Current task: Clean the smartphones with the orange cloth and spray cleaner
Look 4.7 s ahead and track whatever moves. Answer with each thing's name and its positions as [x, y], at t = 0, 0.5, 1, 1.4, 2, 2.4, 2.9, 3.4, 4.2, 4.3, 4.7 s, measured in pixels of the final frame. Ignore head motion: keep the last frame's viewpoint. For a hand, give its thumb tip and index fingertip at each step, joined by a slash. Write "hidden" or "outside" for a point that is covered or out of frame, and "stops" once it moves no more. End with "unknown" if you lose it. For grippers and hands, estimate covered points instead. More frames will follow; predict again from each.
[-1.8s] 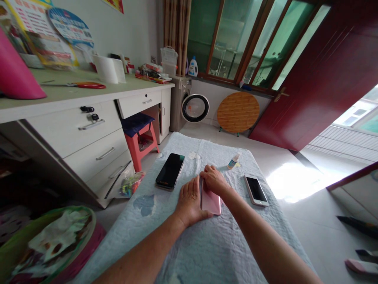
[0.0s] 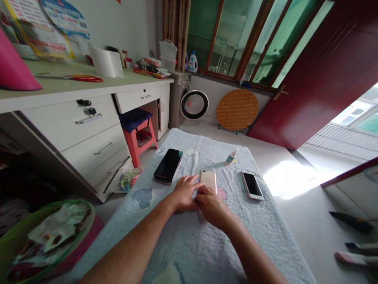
small orange cloth: hidden [203, 212] [202, 207] [203, 207] [213, 208] [216, 207] [218, 205] [212, 191] [208, 195] [212, 189] [215, 192]
left hand: [198, 207]/[204, 187] [191, 202]/[205, 185] [200, 196]/[205, 185] [201, 200]/[204, 186] [199, 200]/[204, 185] [200, 200]/[205, 185] [200, 201]/[205, 185] [204, 212]/[202, 178] [204, 209]/[204, 180] stops
right hand: [200, 203]/[196, 209] [205, 211]/[202, 217] [201, 205]/[199, 207] [204, 205]/[202, 205] [214, 208]/[211, 207] [217, 207]/[213, 206] [218, 207]/[214, 207] [212, 189]/[209, 192] [208, 194]/[205, 197] [211, 189]/[208, 192] [217, 194]/[213, 194]

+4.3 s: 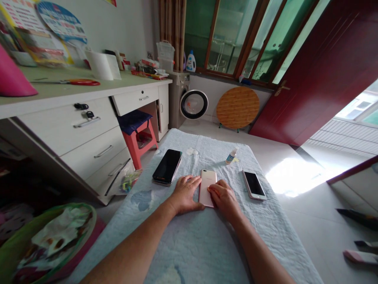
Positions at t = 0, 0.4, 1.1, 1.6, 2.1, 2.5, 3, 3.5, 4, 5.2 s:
small orange cloth: [212, 189] [215, 193] [213, 190] [216, 191] [217, 208] [216, 186] [206, 196] [207, 191] [215, 186] [211, 185]
right hand: [211, 189]/[208, 193] [218, 194]/[214, 195] [214, 190]/[210, 191] [218, 192]/[213, 191] [222, 208]/[213, 211] [217, 186]/[213, 187] [208, 198]/[203, 201] [208, 192]/[204, 192] [212, 188]/[210, 182] [211, 185]/[207, 186]

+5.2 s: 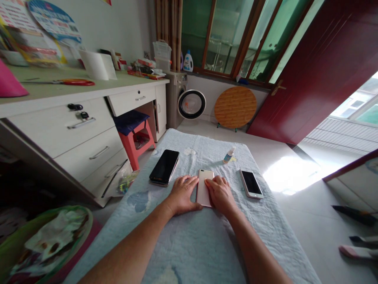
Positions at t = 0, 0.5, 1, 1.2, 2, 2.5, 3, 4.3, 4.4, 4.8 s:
small orange cloth: [209, 185] [213, 182] [201, 184] [201, 183] [210, 178] [201, 181] [210, 178] [211, 178] [212, 177] [206, 175]
right hand: [208, 185]/[205, 186] [214, 182]/[211, 184] [202, 185]/[199, 186] [203, 183]/[198, 184] [211, 177]/[208, 179] [201, 182]/[197, 181] [208, 176]/[208, 173] [213, 177]/[209, 178] [213, 177]/[210, 179] [207, 174]/[205, 177]

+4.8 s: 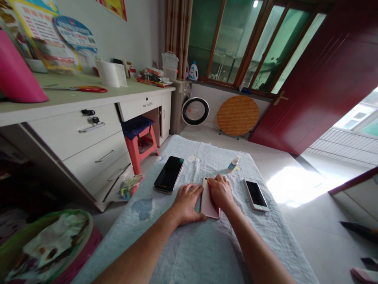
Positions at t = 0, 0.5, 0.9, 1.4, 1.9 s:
right hand: [211, 183]/[209, 186] [204, 184]/[202, 186] [209, 181]/[207, 183] [209, 181]/[208, 184] [204, 187]/[202, 189]

